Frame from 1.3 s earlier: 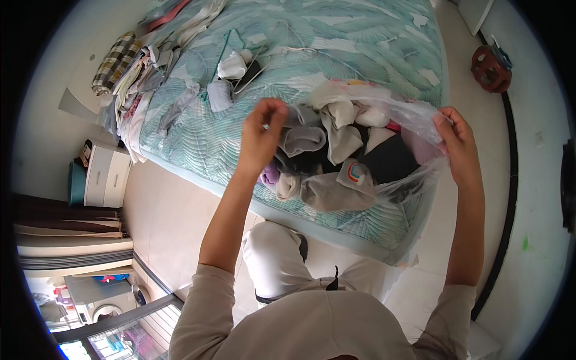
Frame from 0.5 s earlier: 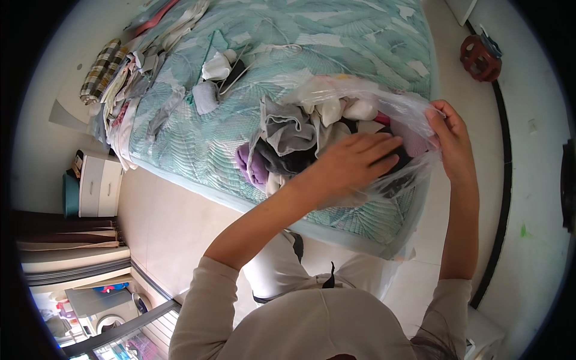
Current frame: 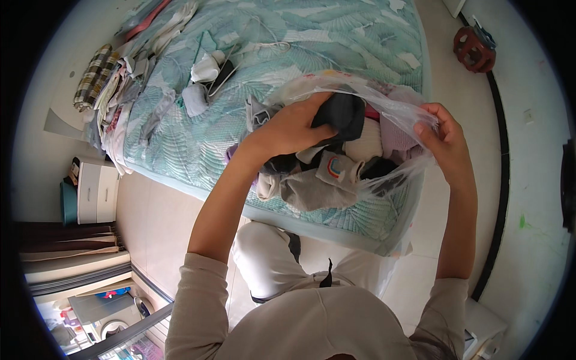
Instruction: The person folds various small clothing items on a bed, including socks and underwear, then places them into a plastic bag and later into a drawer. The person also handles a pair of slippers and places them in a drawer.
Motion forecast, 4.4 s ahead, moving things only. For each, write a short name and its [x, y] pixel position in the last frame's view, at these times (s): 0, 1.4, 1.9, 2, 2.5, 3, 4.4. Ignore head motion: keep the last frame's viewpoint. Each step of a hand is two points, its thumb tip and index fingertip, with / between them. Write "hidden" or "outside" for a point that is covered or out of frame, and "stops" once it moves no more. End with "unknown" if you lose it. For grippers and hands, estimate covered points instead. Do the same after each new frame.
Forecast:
clear plastic bag of socks: [351, 139] [349, 140] [356, 130] [353, 128] [356, 133] [350, 130] [344, 135]
dark gray folded socks: [342, 117] [344, 154] [333, 156] stops
left hand: [329, 132]/[336, 98] [365, 194]/[367, 181] [404, 160]/[421, 144] [414, 150]/[432, 138] [342, 137]/[353, 115] [369, 151]/[387, 126] [338, 122]/[338, 121]
right hand: [417, 126]/[417, 113] [426, 170]/[421, 144] [456, 147]/[454, 114] [454, 141]/[451, 110] [453, 135]/[451, 105] [442, 129]/[436, 107] [378, 100]/[380, 91]

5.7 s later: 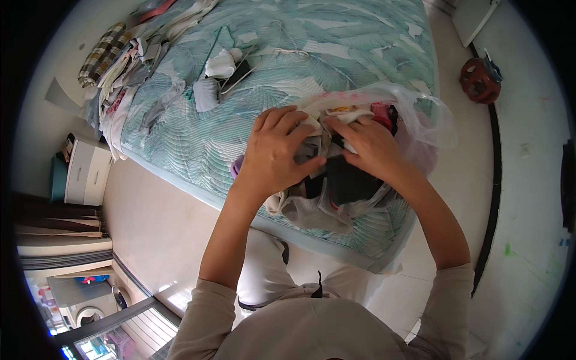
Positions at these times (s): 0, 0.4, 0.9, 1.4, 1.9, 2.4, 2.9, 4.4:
light gray sock with dark logo: hidden [286, 139] [270, 129] [264, 125] [281, 132] [307, 138] [314, 141] [383, 148]
left hand: [309, 159]/[315, 124] [289, 152]/[284, 120] [276, 135]/[266, 117] [234, 120]/[251, 115] [254, 119]/[277, 107] [321, 163]/[315, 121] [308, 177]/[273, 112] [335, 169]/[321, 135]
right hand: [346, 154]/[339, 132] [337, 179]/[339, 151] [320, 150]/[328, 124] [353, 129]/[350, 100] [372, 120]/[379, 102] [331, 125]/[330, 110] [315, 98]/[317, 93] [433, 136]/[446, 155]

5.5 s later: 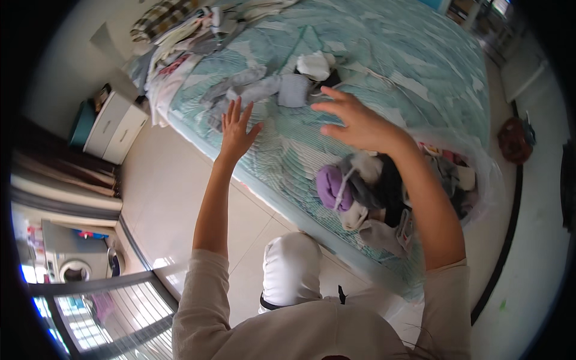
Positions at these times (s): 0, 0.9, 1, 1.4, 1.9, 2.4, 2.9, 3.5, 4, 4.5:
clear plastic bag of socks: [414, 184] [414, 184] [414, 184] [414, 184] [420, 184] [417, 188] [425, 187] [433, 184] [420, 191] [435, 195]
purple rolled socks: [333, 187] [333, 187] [333, 187] [333, 187] [333, 187] [358, 183] [371, 181] [375, 188] [301, 245] [341, 232]
beige sock with rainbow patch: [387, 236] [387, 236] [387, 236] [387, 236] [387, 236] [398, 218] [411, 183] [418, 184] stops
left hand: [260, 124]/[251, 103] [386, 190]/[386, 171] [387, 189]/[389, 168] [374, 168]/[384, 149] [355, 147]/[373, 124] [338, 165]/[338, 165] [344, 158]/[362, 149] [366, 163]/[367, 126] [313, 194]/[296, 171] [359, 240]/[334, 206]
right hand: [326, 131]/[318, 108] [448, 185]/[450, 176] [446, 185]/[449, 177] [428, 188]/[429, 171] [426, 189]/[433, 173] [410, 186]/[408, 176] [418, 190]/[420, 177] [497, 212]/[498, 205] [457, 221]/[469, 204] [479, 220]/[485, 214]

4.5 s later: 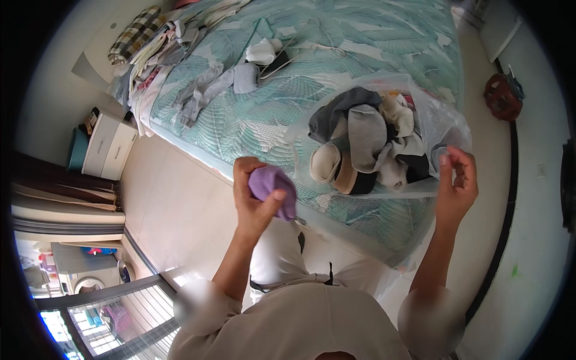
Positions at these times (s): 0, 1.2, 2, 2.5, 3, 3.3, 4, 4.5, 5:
clear plastic bag of socks: [378, 139] [377, 152] [527, 114] hidden hidden hidden outside outside outside
purple rolled socks: [273, 189] [377, 165] [512, 76] hidden hidden hidden hidden hidden hidden
left hand: [293, 196]/[269, 168] [332, 196]/[322, 182] [499, 117]/[473, 89] unknown
right hand: [443, 158]/[449, 150] [369, 201]/[374, 192] [547, 158]/[542, 182] unknown

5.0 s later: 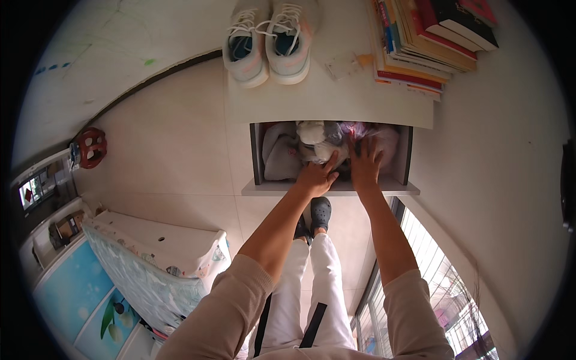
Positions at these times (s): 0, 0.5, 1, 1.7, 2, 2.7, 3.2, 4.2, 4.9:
white nightstand drawer: [331, 160] [331, 160] [328, 155] [316, 129] [316, 129] [316, 129] hidden hidden hidden
left hand: [336, 177]/[334, 154] [325, 199]/[323, 185] [331, 186]/[321, 168] [290, 193]/[280, 180] [222, 263]/[234, 243] [227, 359]/[230, 346] [229, 356]/[232, 350] [221, 336]/[224, 337] [220, 342]/[222, 340]
right hand: [349, 162]/[351, 140] [353, 185]/[340, 187] [374, 172]/[342, 177] [328, 158]/[312, 160] [218, 263]/[227, 253] [229, 355]/[230, 347] [213, 346]/[212, 339] [205, 332]/[204, 331] [203, 333]/[202, 330]

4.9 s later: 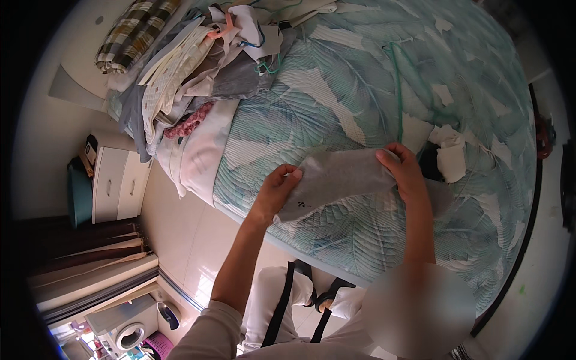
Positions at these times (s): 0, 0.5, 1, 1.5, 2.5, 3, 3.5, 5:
light gray sock with dark logo: [337, 180] [337, 150] [352, 164] [351, 174] [345, 164] [343, 158] [338, 176] [343, 172]
light gray sock: [336, 183] [336, 154] [350, 169] [348, 178] [343, 169] [342, 163] [338, 181] [343, 176]
left hand: [299, 173]/[300, 176] [290, 144]/[282, 139] [325, 185]/[347, 172] [338, 203]/[342, 192] [344, 221]/[343, 202] [332, 181]/[329, 173] [328, 190]/[331, 180] [318, 175]/[341, 159]
right hand: [378, 155]/[378, 154] [387, 166]/[392, 157] [353, 226]/[348, 218] [353, 133]/[364, 124] [359, 205]/[361, 197] [347, 203]/[351, 194] [347, 182]/[349, 178] [346, 180]/[348, 176]

